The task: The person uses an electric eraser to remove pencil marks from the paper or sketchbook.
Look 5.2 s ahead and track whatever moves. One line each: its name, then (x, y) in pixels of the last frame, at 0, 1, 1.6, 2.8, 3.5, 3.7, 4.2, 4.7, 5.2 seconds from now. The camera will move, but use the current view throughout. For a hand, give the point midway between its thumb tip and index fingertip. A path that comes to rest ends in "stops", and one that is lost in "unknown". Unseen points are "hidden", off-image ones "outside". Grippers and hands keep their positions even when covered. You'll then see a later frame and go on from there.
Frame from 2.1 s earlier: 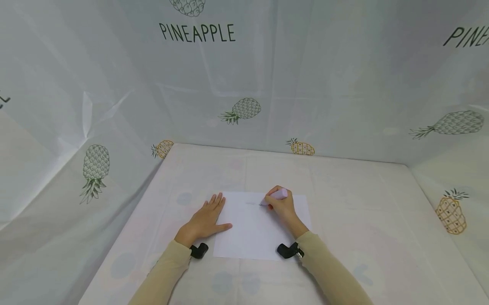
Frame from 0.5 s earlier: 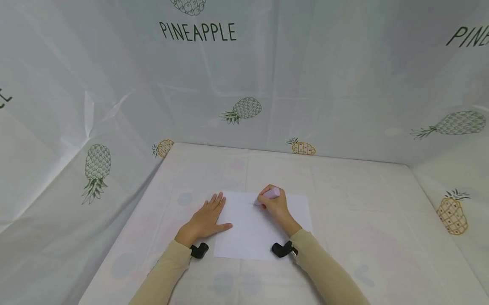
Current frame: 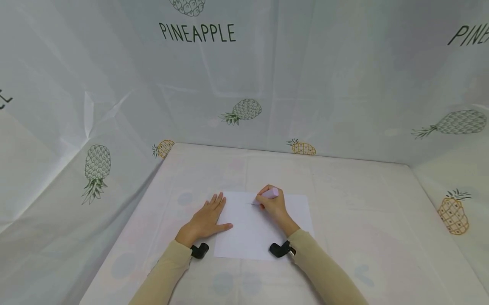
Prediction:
lavender electric eraser: (267, 196) (270, 195) (266, 194) (263, 195) (261, 195) (263, 194) (270, 195) (276, 196) (281, 196)
right hand: (260, 199) (262, 199) (258, 199) (255, 199) (254, 199) (256, 199) (262, 199) (269, 200) (274, 200)

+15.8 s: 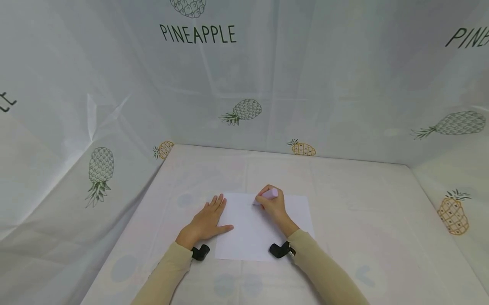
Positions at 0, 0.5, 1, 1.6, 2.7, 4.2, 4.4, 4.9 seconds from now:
lavender electric eraser: (267, 196) (262, 195) (262, 195) (265, 195) (262, 196) (278, 198) (282, 198) (285, 197)
right hand: (260, 200) (256, 200) (256, 200) (258, 200) (255, 201) (272, 202) (275, 202) (278, 201)

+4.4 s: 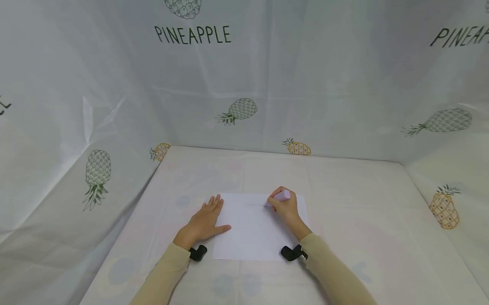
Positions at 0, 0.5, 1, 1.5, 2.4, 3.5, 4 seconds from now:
lavender electric eraser: (279, 197) (281, 196) (272, 196) (274, 195) (278, 199) (304, 203) (326, 216)
right hand: (272, 201) (275, 200) (266, 200) (268, 199) (277, 198) (309, 206) (332, 220)

